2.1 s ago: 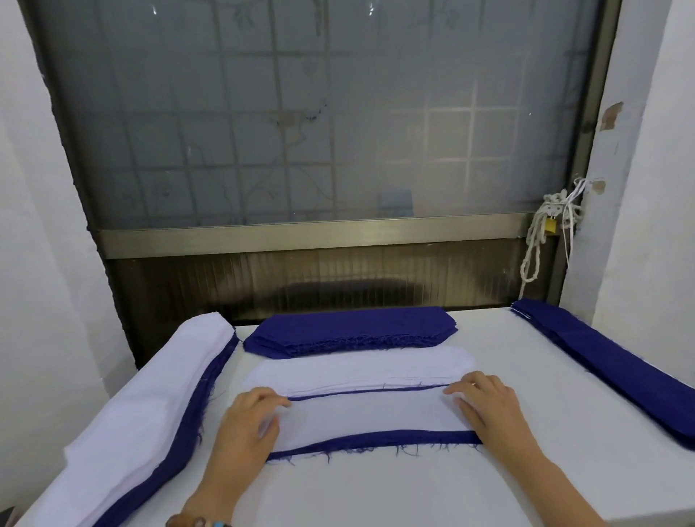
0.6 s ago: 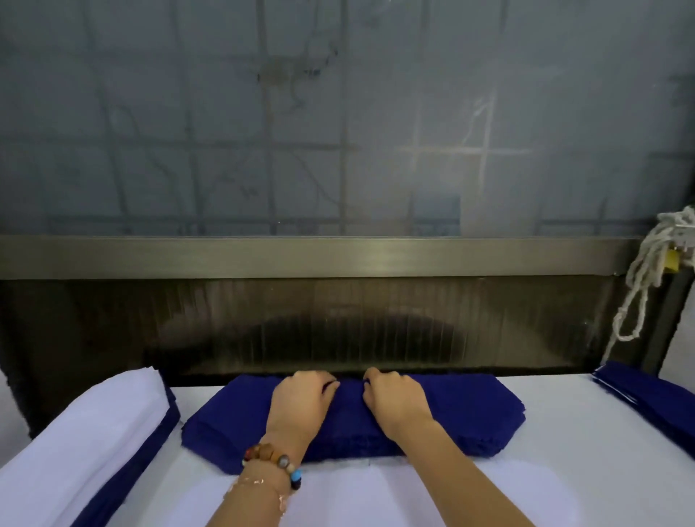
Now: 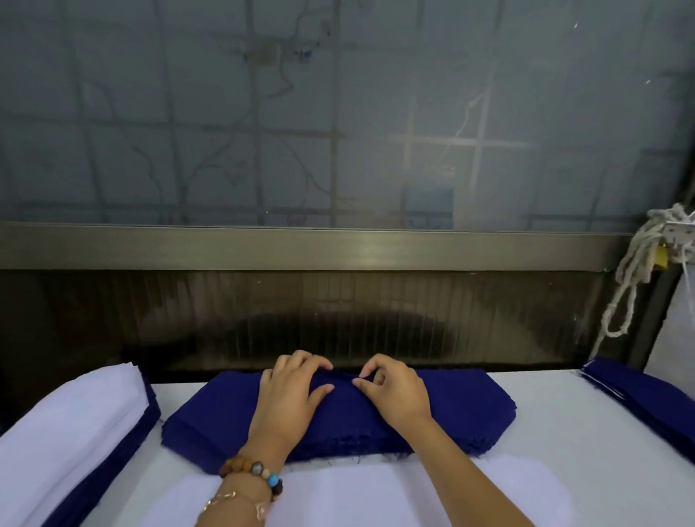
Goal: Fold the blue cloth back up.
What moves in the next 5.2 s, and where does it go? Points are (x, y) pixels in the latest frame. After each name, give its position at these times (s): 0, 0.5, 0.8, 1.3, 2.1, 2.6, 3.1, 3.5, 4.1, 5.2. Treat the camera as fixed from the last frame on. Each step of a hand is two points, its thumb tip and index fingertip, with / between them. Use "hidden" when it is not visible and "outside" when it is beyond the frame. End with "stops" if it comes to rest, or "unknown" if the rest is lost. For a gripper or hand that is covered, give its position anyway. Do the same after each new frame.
blue cloth piece: (341, 404) (342, 406) (342, 406) (343, 406) (360, 401) (351, 399) (364, 380) (365, 487) outside outside
left hand: (333, 380)/(334, 362) (326, 385)/(322, 386) (323, 380)/(322, 384) (314, 383)/(314, 380) (258, 378)/(248, 374) (224, 388)/(217, 391) (199, 365)/(194, 365) (121, 516)/(115, 523) outside outside
right hand: (351, 377)/(361, 376) (355, 372)/(359, 374) (352, 382)/(357, 372) (354, 379)/(364, 379) (478, 381)/(491, 371) (475, 384)/(500, 397) (521, 358)/(534, 374) (561, 461)/(585, 482) outside outside

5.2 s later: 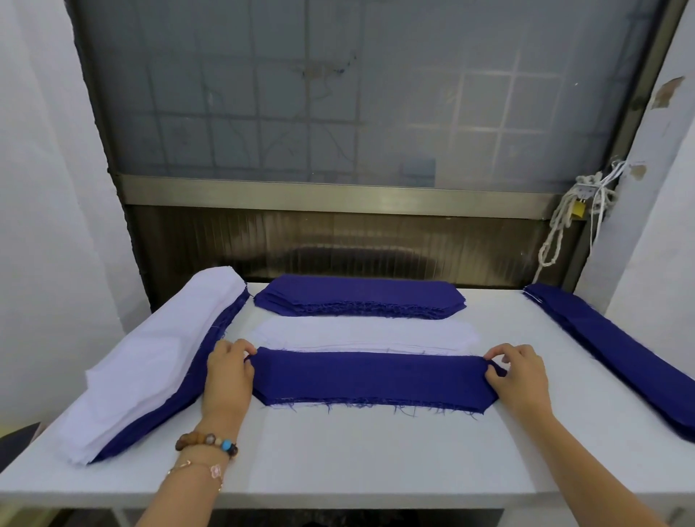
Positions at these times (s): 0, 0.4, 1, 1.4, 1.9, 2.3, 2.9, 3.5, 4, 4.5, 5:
blue cloth piece: (359, 291) (359, 291) (359, 291) (359, 291) (359, 291) (359, 291) (360, 287) (360, 288) (358, 287) (364, 290) (368, 278)
left hand: (243, 363)/(250, 355) (276, 369)/(285, 366) (314, 318)/(315, 321) (342, 297)/(344, 279) (351, 280)/(349, 276) (352, 281)/(349, 275) (356, 284)/(356, 276) (357, 283)/(355, 277) (332, 275)/(325, 275) (287, 281)/(280, 285) (278, 260)/(277, 261)
right hand: (492, 369)/(485, 361) (465, 371)/(466, 376) (414, 325)/(416, 326) (379, 305)/(375, 292) (367, 286)/(371, 280) (367, 283)/(370, 277) (367, 284)/(369, 283) (368, 284)/(363, 276) (384, 284)/(388, 279) (448, 293)/(458, 294) (465, 279)/(468, 288)

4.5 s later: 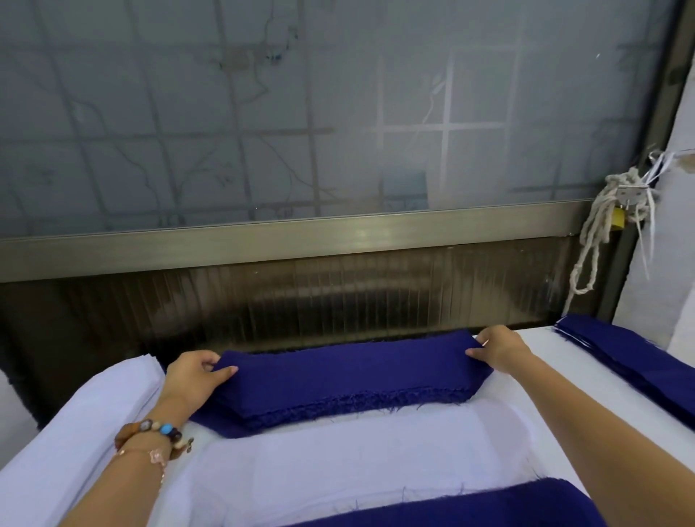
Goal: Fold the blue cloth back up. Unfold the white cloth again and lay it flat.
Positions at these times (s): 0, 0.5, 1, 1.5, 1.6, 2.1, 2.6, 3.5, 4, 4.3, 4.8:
blue cloth piece: (350, 371) (354, 362) (371, 465) outside outside outside outside outside stops
left hand: (235, 369)/(225, 377) (211, 348)/(209, 350) (169, 472)/(166, 481) outside outside outside outside (343, 427)/(341, 427) (349, 423)/(350, 411) (345, 423)/(348, 423) (358, 430)/(354, 420)
right hand: (466, 351)/(478, 348) (492, 335)/(499, 349) (553, 419)/(571, 437) (582, 501)/(594, 517) (579, 495)/(590, 511) (582, 497)/(588, 492) (526, 501)/(520, 501) (371, 422)/(366, 415) (368, 420)/(369, 407) (368, 423)/(372, 418) (368, 418)/(369, 410)

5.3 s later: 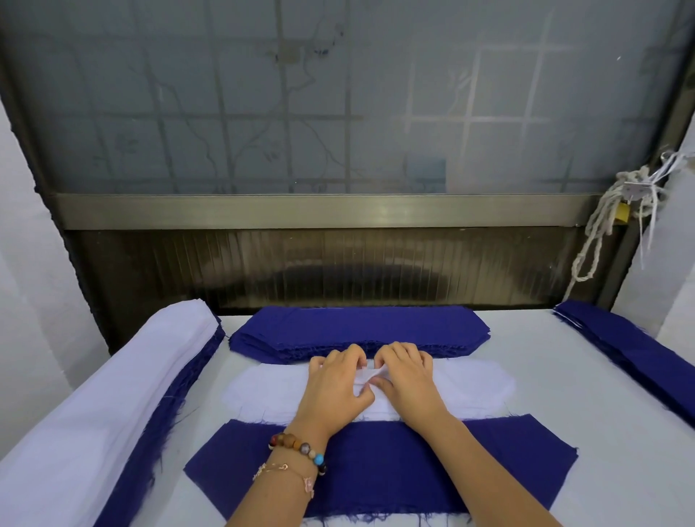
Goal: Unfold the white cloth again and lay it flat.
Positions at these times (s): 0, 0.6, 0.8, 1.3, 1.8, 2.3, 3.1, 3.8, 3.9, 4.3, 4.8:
white cloth piece: (371, 392) (374, 384) (376, 382) (375, 384) (374, 375) (379, 446) (382, 453) stops
left hand: (370, 382)/(366, 368) (320, 382)/(302, 373) (291, 386)/(270, 377) (249, 379)/(238, 388) (227, 367)/(225, 370) (216, 443)/(197, 469) (218, 440)/(219, 433) (312, 428)/(305, 441) (313, 420)/(303, 438) (362, 370)/(363, 367) (373, 364)/(371, 358)
right hand: (370, 371)/(373, 363) (439, 369)/(441, 354) (470, 366)/(471, 353) (493, 366)/(512, 361) (508, 361)/(527, 347) (531, 426)/(546, 419) (537, 436)/(547, 439) (452, 430)/(456, 434) (449, 420)/(452, 427) (400, 371)/(395, 368) (382, 372)/(387, 364)

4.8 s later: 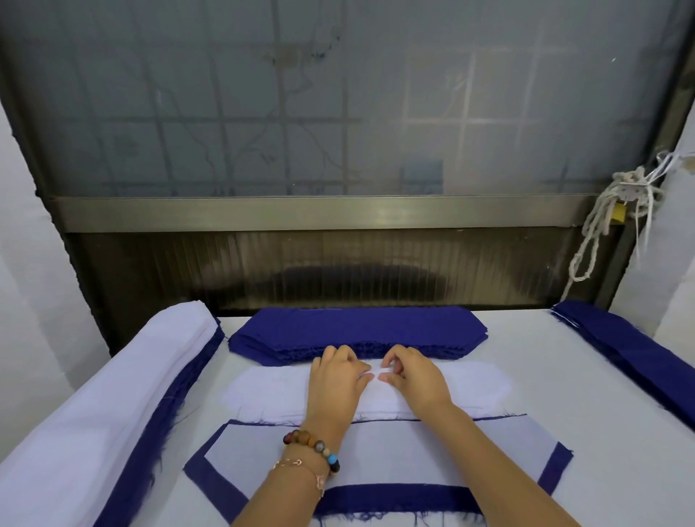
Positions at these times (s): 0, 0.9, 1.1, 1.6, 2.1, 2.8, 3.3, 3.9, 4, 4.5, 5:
white cloth piece: (369, 391) (369, 391) (369, 391) (368, 384) (373, 386) (375, 369) (376, 367) (381, 441) (380, 439) (379, 435) (373, 436)
left hand: (371, 364)/(369, 358) (378, 370)/(374, 361) (378, 373)/(366, 367) (299, 373)/(279, 369) (261, 370)/(242, 377) (258, 355)/(246, 357) (234, 356)/(223, 349) (235, 437)/(224, 428) (233, 438)/(221, 424) (221, 441)/(220, 419) (309, 423)/(309, 426)
right hand: (380, 372)/(385, 364) (377, 370)/(381, 359) (379, 369)/(380, 360) (438, 367)/(441, 356) (489, 367)/(501, 368) (503, 351)/(511, 352) (520, 350)/(531, 340) (536, 422)/(546, 422) (534, 423)/(544, 419) (531, 426)/(540, 417) (460, 420)/(460, 423)

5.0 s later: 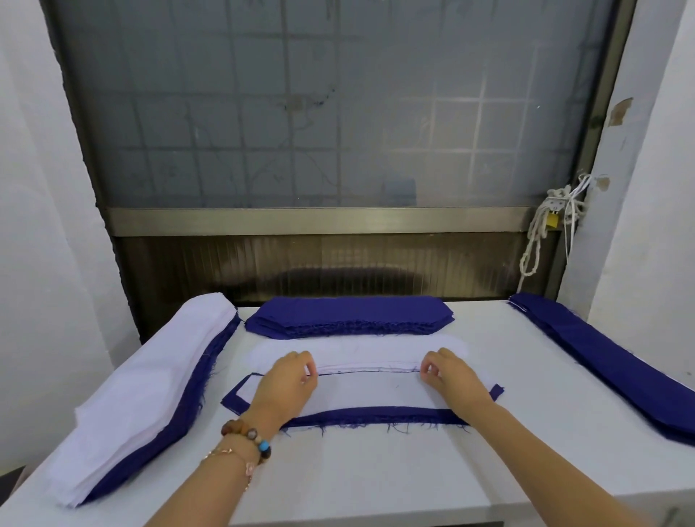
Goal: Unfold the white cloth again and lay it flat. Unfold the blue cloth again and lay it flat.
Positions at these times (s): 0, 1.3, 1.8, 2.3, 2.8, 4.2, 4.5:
blue cloth piece: (349, 311) (349, 311) (349, 311) (352, 311) (348, 307) (352, 297) (356, 307)
left hand: (313, 370)/(313, 372) (337, 299)/(336, 292) (336, 304)/(336, 298) (334, 307)/(340, 297) (333, 296)/(331, 291) (260, 288)/(261, 288) (252, 298)/(252, 298)
right hand: (424, 370)/(425, 373) (368, 303)/(368, 294) (367, 303)/(367, 301) (374, 307)/(370, 298) (372, 316)/(361, 289) (445, 296)/(447, 299) (454, 310)/(460, 312)

